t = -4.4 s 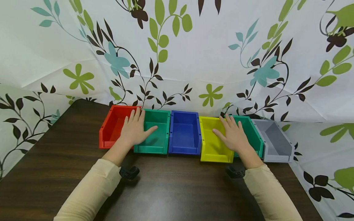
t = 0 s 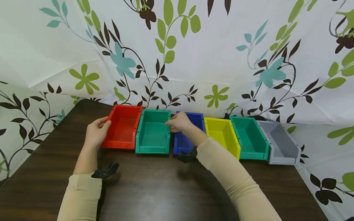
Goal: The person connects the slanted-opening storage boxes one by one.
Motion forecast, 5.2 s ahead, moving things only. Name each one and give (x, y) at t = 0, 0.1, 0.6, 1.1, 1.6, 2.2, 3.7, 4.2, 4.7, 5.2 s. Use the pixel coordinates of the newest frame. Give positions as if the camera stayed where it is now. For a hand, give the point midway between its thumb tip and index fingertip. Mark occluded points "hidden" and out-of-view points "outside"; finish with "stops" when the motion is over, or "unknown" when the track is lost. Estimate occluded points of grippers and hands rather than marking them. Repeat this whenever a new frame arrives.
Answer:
red storage box: (123, 126) (123, 126) (128, 127) stops
green storage box: (154, 131) (154, 132) (159, 132) (160, 132) (161, 127) (163, 125) stops
left hand: (104, 119) (104, 119) (109, 119) (109, 120) (109, 120) (109, 120) (111, 122) stops
right hand: (166, 122) (166, 123) (170, 124) (173, 126) (175, 120) (178, 119) (177, 116) (177, 115) (176, 117) (160, 109)

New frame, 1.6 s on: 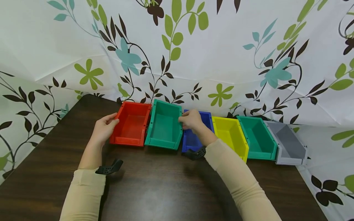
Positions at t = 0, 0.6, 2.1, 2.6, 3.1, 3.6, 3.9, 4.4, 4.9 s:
right hand: (178, 118) (182, 117) (181, 114) (181, 113) (179, 115) (164, 106) (149, 114) unknown

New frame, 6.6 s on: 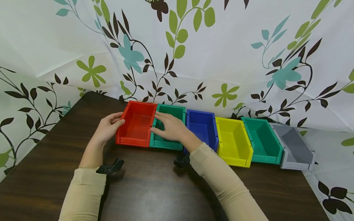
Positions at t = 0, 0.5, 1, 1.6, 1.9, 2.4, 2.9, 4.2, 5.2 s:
red storage box: (137, 124) (137, 123) (137, 124) (137, 124) (136, 124) (134, 125) (131, 125) (126, 126) (125, 126)
green storage box: (169, 126) (169, 127) (168, 127) (169, 127) (168, 128) (166, 129) (163, 129) (159, 130) (158, 130)
blue storage box: (201, 132) (201, 132) (201, 132) (201, 132) (201, 132) (201, 132) (201, 132) (201, 132) (191, 131)
left hand: (119, 116) (119, 116) (119, 116) (119, 116) (119, 116) (116, 117) (112, 118) (131, 114) (138, 120)

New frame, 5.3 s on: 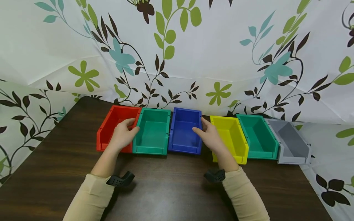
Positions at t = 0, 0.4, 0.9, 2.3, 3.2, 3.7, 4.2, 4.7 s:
red storage box: (119, 128) (118, 128) (118, 128) (122, 129) (126, 130) stops
blue storage box: (186, 131) (184, 132) (187, 128) (190, 127) (194, 128) stops
left hand: (132, 123) (132, 123) (132, 123) (136, 123) (140, 125) stops
right hand: (197, 122) (198, 125) (202, 122) (204, 121) (177, 130) (175, 130) stops

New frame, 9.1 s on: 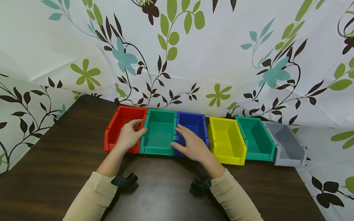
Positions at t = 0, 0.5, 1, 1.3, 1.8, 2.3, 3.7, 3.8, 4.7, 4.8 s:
red storage box: (126, 129) (124, 128) (119, 126) (116, 125) (112, 125) (104, 125) (98, 126) stops
green storage box: (159, 131) (157, 131) (151, 130) (148, 129) (145, 129) (138, 129) (132, 129) stops
blue storage box: (191, 134) (189, 135) (183, 134) (180, 134) (176, 134) (169, 132) (165, 132) stops
yellow storage box: (227, 141) (227, 141) (226, 140) (227, 140) (224, 139) (207, 136) (198, 135) (198, 136) (201, 131) (201, 130)
left hand: (140, 124) (138, 123) (131, 121) (128, 121) (124, 120) (117, 119) (147, 125) (146, 125) unknown
right hand: (172, 136) (198, 123) (233, 122) (238, 123) (235, 124) (218, 123) (210, 126) (211, 126) (215, 122) (215, 121)

